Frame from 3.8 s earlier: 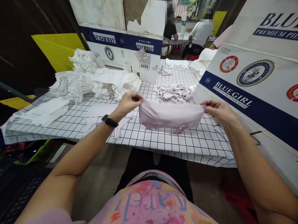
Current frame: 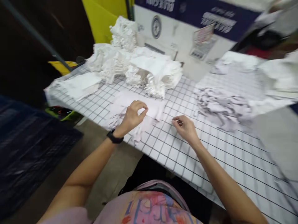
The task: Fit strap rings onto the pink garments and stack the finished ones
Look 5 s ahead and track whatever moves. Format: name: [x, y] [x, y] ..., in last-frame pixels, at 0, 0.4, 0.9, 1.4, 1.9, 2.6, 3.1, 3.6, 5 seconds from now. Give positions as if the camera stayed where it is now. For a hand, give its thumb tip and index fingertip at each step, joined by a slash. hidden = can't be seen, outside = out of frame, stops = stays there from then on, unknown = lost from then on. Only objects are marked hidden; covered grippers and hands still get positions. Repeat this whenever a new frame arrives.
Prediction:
pale pink strappy camisole top: hidden hidden [235, 112] outside outside outside hidden outside [206, 154]
crumpled pale pink garment: hidden hidden hidden hidden hidden [224, 131] [230, 115] [227, 122] [227, 122]
left hand: [147, 109]/[148, 111] [195, 122]/[196, 124] [230, 103]/[226, 107] [254, 123]/[256, 125] [239, 149]/[257, 142] [218, 156]/[222, 157] [250, 132]/[238, 135] [239, 157]/[222, 151] [192, 147]/[192, 147]
right hand: [174, 120]/[173, 121] [223, 115]/[222, 109] [246, 115]/[241, 113] outside unknown

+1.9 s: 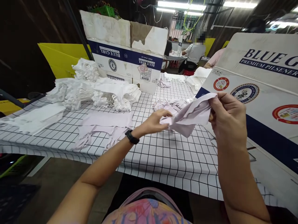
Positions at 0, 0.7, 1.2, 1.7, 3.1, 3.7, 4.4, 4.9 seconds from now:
pale pink strappy camisole top: [191, 114] [202, 115] [213, 116] [194, 125] [167, 140] [173, 138] [176, 140] [184, 138]
crumpled pale pink garment: hidden [168, 119] [165, 109] [166, 113] stops
left hand: [168, 124]/[174, 117] [173, 138]/[176, 138] [179, 115]/[177, 120] [166, 127]/[162, 129] [156, 139]/[157, 140] [154, 133]/[157, 134] [154, 128]/[157, 128] [157, 139]/[159, 139]

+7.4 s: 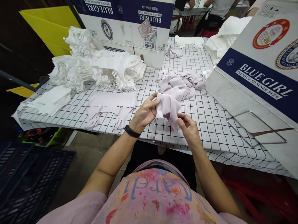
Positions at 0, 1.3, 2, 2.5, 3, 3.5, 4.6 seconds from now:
pale pink strappy camisole top: [168, 109] [178, 115] [181, 134] [204, 161] [190, 133] [187, 126] [196, 107]
left hand: [160, 100]/[158, 94] [188, 112]/[190, 89] [178, 115]/[171, 114] [208, 134]/[190, 133] [154, 89]/[148, 92] [174, 73]/[159, 86] [147, 81]/[147, 79]
right hand: [177, 117]/[176, 115] [185, 96]/[182, 84] [201, 127]/[196, 127] [219, 134]/[210, 133] [223, 131]/[219, 132] [207, 120]/[206, 123] [269, 108]/[266, 106]

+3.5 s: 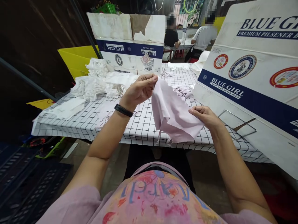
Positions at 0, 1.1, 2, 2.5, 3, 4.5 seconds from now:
pale pink strappy camisole top: [174, 113] [179, 101] [200, 126] [172, 123] [171, 123] [169, 119]
left hand: [159, 77]/[153, 86] [147, 86]/[147, 85] [142, 107]/[139, 104] [150, 111]/[150, 109] [149, 112]/[150, 109] [181, 121]/[185, 118]
right hand: [189, 110]/[190, 115] [222, 98]/[221, 98] unknown

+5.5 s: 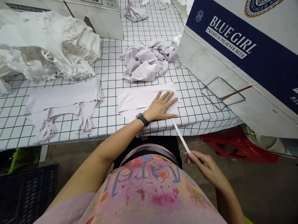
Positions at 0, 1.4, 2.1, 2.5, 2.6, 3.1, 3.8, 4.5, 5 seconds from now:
left hand: [178, 117]/[178, 99] [173, 119]/[175, 116] [167, 119]/[166, 122] [166, 116]/[165, 120] [166, 115]/[164, 119] [158, 105]/[159, 105] [160, 100]/[159, 103] stops
right hand: [188, 154]/[185, 160] [174, 119]/[171, 121] [168, 121]/[167, 122] [165, 118]/[165, 119] [165, 117]/[165, 119] [167, 108]/[168, 113] [163, 102]/[165, 108] [161, 100]/[162, 105] [161, 101]/[162, 104]

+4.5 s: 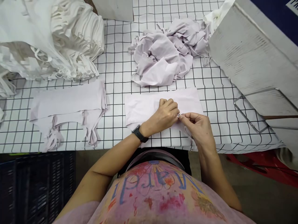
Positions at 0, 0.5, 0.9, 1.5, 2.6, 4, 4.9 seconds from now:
right hand: [179, 116]/[178, 120] [179, 115]/[179, 118] [180, 115]/[180, 117] [180, 116]/[180, 119] [179, 119]/[181, 122] [179, 117]/[181, 121] [179, 118]/[184, 123]

